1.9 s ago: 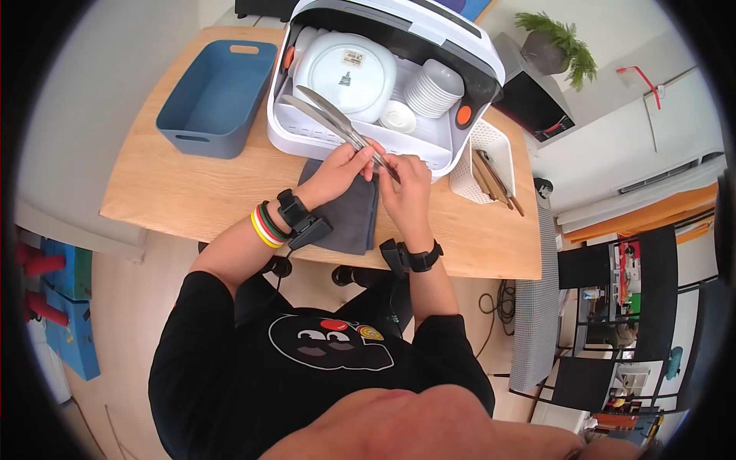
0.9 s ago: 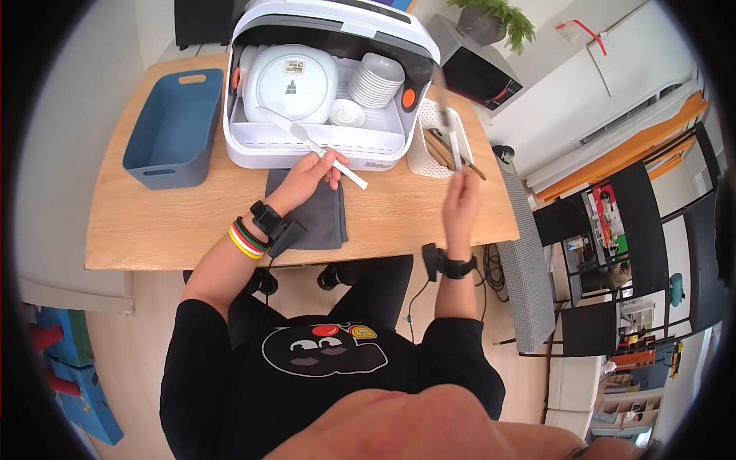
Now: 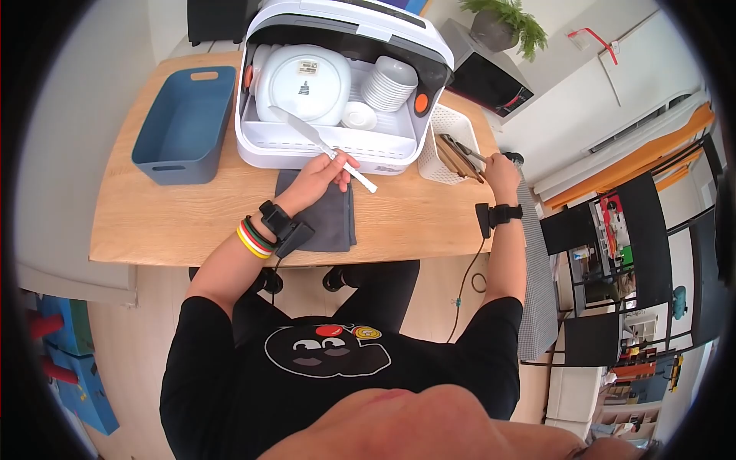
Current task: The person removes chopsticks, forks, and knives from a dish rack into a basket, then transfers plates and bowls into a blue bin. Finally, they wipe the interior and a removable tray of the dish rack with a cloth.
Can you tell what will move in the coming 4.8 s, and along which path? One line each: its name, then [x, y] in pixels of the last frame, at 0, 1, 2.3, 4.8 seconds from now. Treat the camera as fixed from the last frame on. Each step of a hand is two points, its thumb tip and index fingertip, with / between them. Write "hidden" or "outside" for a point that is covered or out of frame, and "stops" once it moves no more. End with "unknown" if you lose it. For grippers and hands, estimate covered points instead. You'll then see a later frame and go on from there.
silver table knife: hidden hidden [326, 145] [466, 157]
right hand: [490, 159]/[492, 163] [480, 163]/[485, 166] [361, 189]/[363, 178] [487, 164]/[492, 169]

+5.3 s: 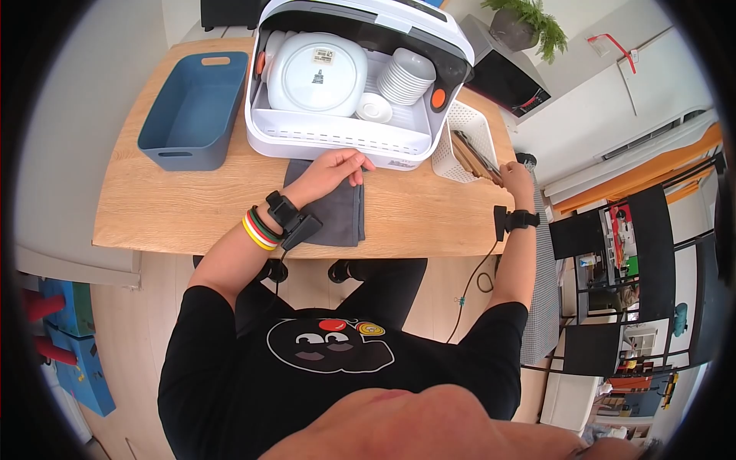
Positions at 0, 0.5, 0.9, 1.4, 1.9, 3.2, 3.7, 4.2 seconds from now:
right hand: [503, 165]/[507, 171] [514, 153]/[516, 156] [468, 129]/[466, 131] [386, 126]/[381, 129] [380, 137]/[378, 138] stops

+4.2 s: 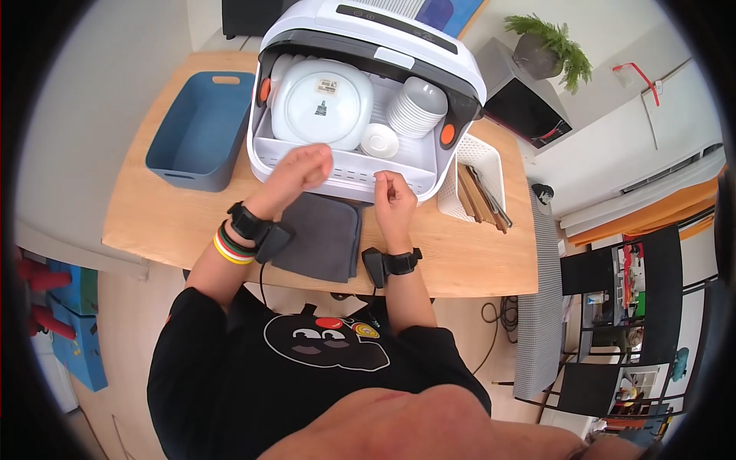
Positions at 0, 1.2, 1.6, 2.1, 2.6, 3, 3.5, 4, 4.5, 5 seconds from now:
left hand: [324, 147]/[322, 174] [255, 126]/[255, 137] [255, 125]/[254, 136] [255, 126]/[255, 136] [254, 125]/[255, 136] [254, 125]/[255, 136] [254, 124]/[253, 136] [254, 125]/[255, 136] stops
right hand: [380, 176]/[378, 177] [386, 171]/[383, 171] [422, 149]/[415, 150] [408, 140]/[402, 139] [343, 102]/[374, 74] [337, 97]/[365, 69] [343, 90]/[364, 74] [340, 92]/[353, 84] [336, 89]/[349, 80] [348, 78]/[358, 68]

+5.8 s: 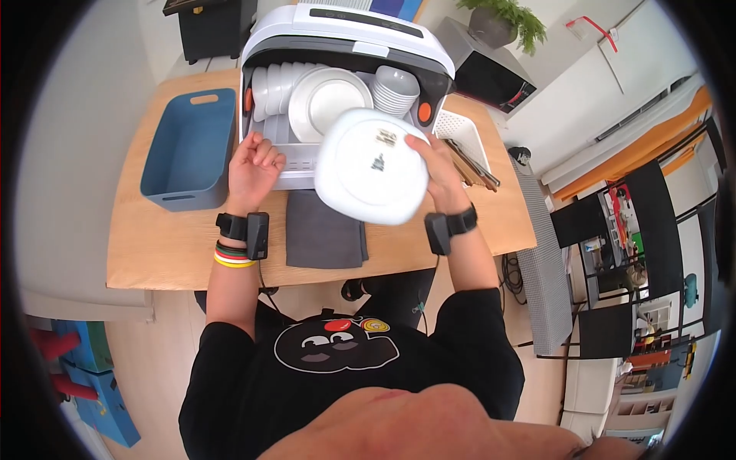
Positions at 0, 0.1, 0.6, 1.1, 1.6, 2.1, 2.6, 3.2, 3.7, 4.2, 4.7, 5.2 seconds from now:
white rounded square plate with sticker: [373, 166] [398, 180] [507, 150] [472, 143] [468, 144] [462, 140] stops
right hand: [408, 137]/[406, 131] [433, 152]/[432, 146] [536, 150]/[536, 152] [497, 136]/[499, 139] [491, 134]/[494, 138] [474, 129]/[490, 127] [466, 138]/[485, 136] [469, 137]/[490, 135] [480, 115]/[489, 107] [372, 121]/[380, 115] [352, 119]/[364, 114] [354, 117]/[366, 112]

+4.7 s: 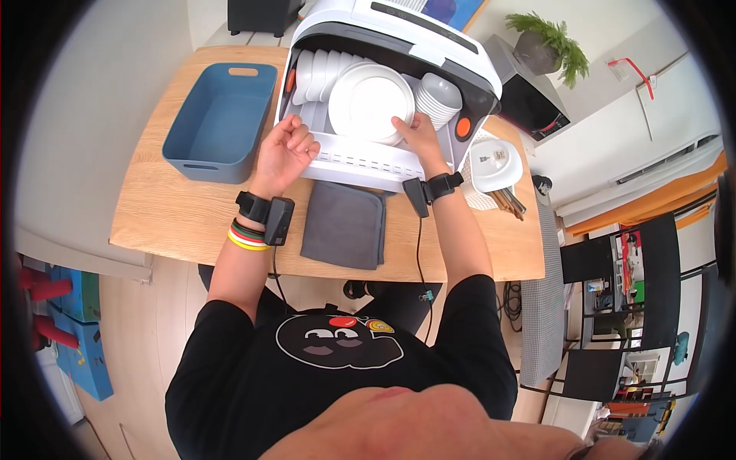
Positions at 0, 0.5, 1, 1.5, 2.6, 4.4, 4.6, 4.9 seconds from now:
large round white plate: [371, 105] [373, 105] [373, 103] [370, 96] [570, 163] [492, 162] stops
right hand: [391, 120]/[404, 117] [395, 119]/[407, 116] [398, 115]/[402, 106] [397, 109]/[405, 94] [584, 178]/[593, 180] [497, 150]/[516, 145] [501, 146]/[519, 144] [513, 140]/[525, 140]

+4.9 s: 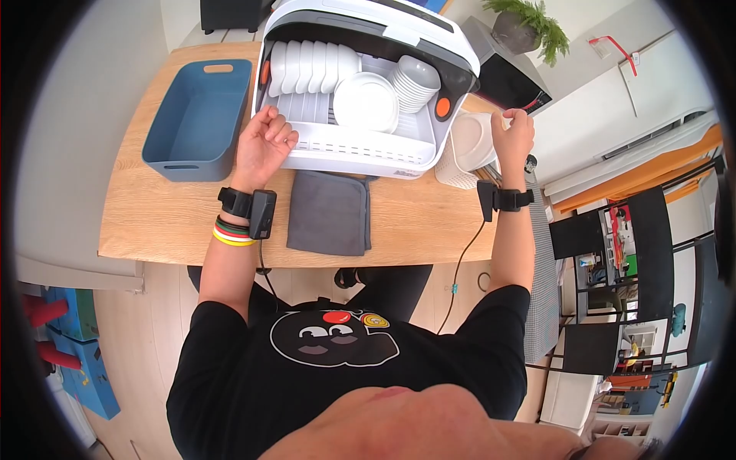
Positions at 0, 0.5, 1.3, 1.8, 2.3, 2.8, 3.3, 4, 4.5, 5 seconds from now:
small round white plate: [366, 103] [366, 103] [367, 103] [370, 101] [366, 95] [439, 136] [515, 118] [474, 133] stops
right hand: [494, 117]/[507, 117] [442, 115]/[448, 117] [383, 111]/[394, 115] [386, 109]/[399, 110] [380, 104]/[390, 96] [457, 157]/[479, 148] [518, 124]/[527, 125] [476, 127]/[492, 132] [474, 122]/[491, 126] [472, 123]/[488, 124]

